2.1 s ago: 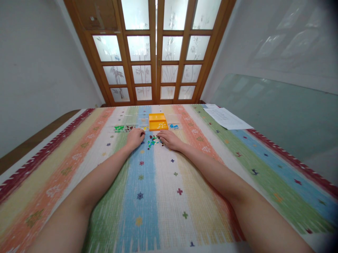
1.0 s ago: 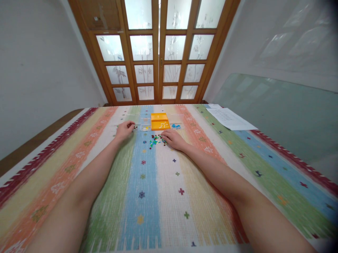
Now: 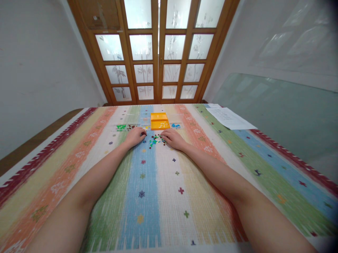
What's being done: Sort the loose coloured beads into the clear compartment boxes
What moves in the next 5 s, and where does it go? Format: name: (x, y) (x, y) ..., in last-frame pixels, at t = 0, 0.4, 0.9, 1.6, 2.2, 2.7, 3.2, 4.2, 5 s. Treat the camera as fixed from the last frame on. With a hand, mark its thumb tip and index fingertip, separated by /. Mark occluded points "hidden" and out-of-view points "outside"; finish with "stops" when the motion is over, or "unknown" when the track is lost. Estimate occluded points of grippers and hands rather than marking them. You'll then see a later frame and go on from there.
dark brown bead: (146, 134) (139, 127) hidden hidden hidden hidden hidden hidden hidden
dark brown bead: hidden hidden hidden hidden (152, 137) (151, 138) (135, 125) hidden hidden
left hand: (145, 136)/(146, 136) (137, 129)/(139, 128) (135, 127)/(135, 125) (140, 130)/(142, 128) (150, 140)/(152, 140) (150, 141)/(152, 141) (134, 127)/(135, 126) (137, 130)/(138, 130) (145, 139)/(146, 139)
right hand: (162, 137)/(159, 137) (162, 137)/(160, 138) (155, 145)/(149, 143) (151, 140)/(147, 140) (163, 129)/(160, 129) (158, 133)/(156, 135) (155, 139)/(154, 139) stops

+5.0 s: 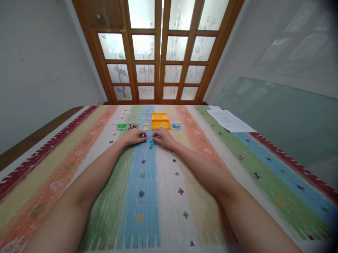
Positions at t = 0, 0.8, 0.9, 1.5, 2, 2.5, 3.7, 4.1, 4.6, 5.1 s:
green bead: hidden hidden hidden (149, 144) (133, 127) hidden hidden hidden hidden hidden
blue bead: hidden hidden hidden hidden hidden hidden hidden hidden (153, 137) (166, 126)
left hand: (145, 139)/(146, 139) (148, 139)/(148, 140) (150, 142)/(151, 143) (148, 145)/(149, 145) (133, 128)/(133, 127) (134, 127)/(133, 125) (147, 136)/(149, 134) (146, 136)/(147, 135) (152, 137)/(153, 136) (151, 137)/(152, 137)
right hand: (154, 138)/(154, 139) (165, 127)/(164, 128) (165, 128)/(164, 128) (162, 130)/(161, 130) (150, 140)/(149, 140) (146, 142)/(145, 143) (170, 126)/(169, 126) (152, 141)/(151, 141) (154, 138)/(154, 138) (167, 127)/(166, 128)

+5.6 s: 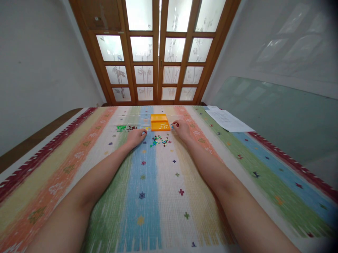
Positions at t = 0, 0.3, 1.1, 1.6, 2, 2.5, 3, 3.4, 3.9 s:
green bead: hidden hidden hidden hidden (154, 142) (153, 140) (126, 123) (121, 124) hidden
left hand: (145, 134)/(146, 134) (140, 131)/(140, 130) (136, 128)/(136, 127) (152, 140)/(154, 139) (152, 143)/(154, 142) (151, 141)/(153, 141) (126, 125)/(126, 125) (121, 126)/(120, 125) (138, 129)/(138, 128)
right hand: (173, 124)/(173, 126) (176, 125)/(174, 125) (170, 128)/(168, 128) (167, 130)/(165, 131) (166, 131)/(165, 131) (166, 131)/(164, 131) (161, 135)/(159, 136) stops

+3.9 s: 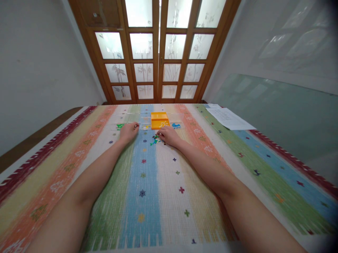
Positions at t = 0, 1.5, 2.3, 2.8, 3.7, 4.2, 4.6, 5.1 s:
green bead: hidden hidden hidden (151, 142) (125, 123) (121, 124) hidden hidden
white bead: hidden hidden hidden hidden (158, 139) (158, 139) (158, 137) (167, 124)
left hand: (138, 127)/(138, 127) (150, 136)/(150, 136) (140, 127)/(140, 127) (150, 144)/(152, 144) (126, 124)/(125, 124) (120, 125)/(120, 125) (127, 124)/(127, 124) (149, 138)/(150, 139)
right hand: (159, 135)/(158, 136) (160, 134)/(160, 136) (160, 135)/(160, 136) (160, 135)/(160, 136) (161, 141)/(159, 142) (160, 141)/(158, 142) (161, 140)/(159, 140) (169, 126)/(167, 126)

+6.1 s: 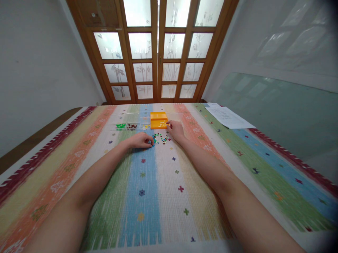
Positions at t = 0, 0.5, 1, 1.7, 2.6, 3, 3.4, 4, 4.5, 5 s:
green bead: (152, 145) (138, 125) hidden hidden hidden hidden hidden hidden hidden hidden
blue bead: hidden hidden hidden (153, 143) (171, 123) (172, 123) hidden hidden hidden hidden
green bead: hidden hidden hidden hidden hidden hidden (154, 143) (153, 140) (139, 125) (120, 122)
left hand: (151, 147)/(153, 146) (138, 127)/(139, 126) unknown
right hand: (168, 126)/(166, 124) (166, 127)/(164, 126) (163, 130)/(161, 130) (155, 145)/(155, 147) (173, 124)/(172, 124) (173, 123)/(172, 123) (172, 124)/(170, 124) (171, 125)/(169, 125) stops

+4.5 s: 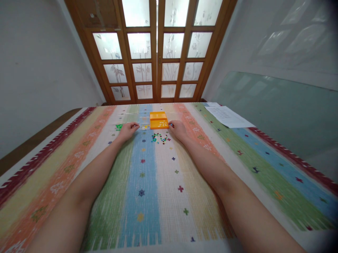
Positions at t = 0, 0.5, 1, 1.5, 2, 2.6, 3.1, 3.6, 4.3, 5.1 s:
green bead: (138, 126) (120, 122) hidden hidden hidden hidden hidden hidden hidden hidden
dark brown bead: hidden hidden hidden (152, 135) (149, 134) (137, 125) hidden hidden hidden hidden
blue bead: hidden hidden hidden hidden hidden hidden (152, 141) (158, 130) (171, 122) hidden
left hand: (138, 128)/(139, 128) (121, 123)/(121, 124) (130, 125)/(130, 124) (150, 138)/(154, 136) (148, 137)/(150, 137) (136, 127)/(137, 127) (135, 127)/(136, 127) (144, 133)/(145, 132) (151, 139)/(154, 138) (151, 139)/(154, 137)
right hand: (170, 126)/(168, 125) (169, 126)/(167, 126) (168, 127)/(167, 126) (167, 128)/(165, 128) (166, 128)/(165, 128) (165, 129)/(164, 129) (153, 142)/(152, 142) (159, 132)/(158, 133) (173, 123)/(171, 122) (164, 129)/(162, 129)

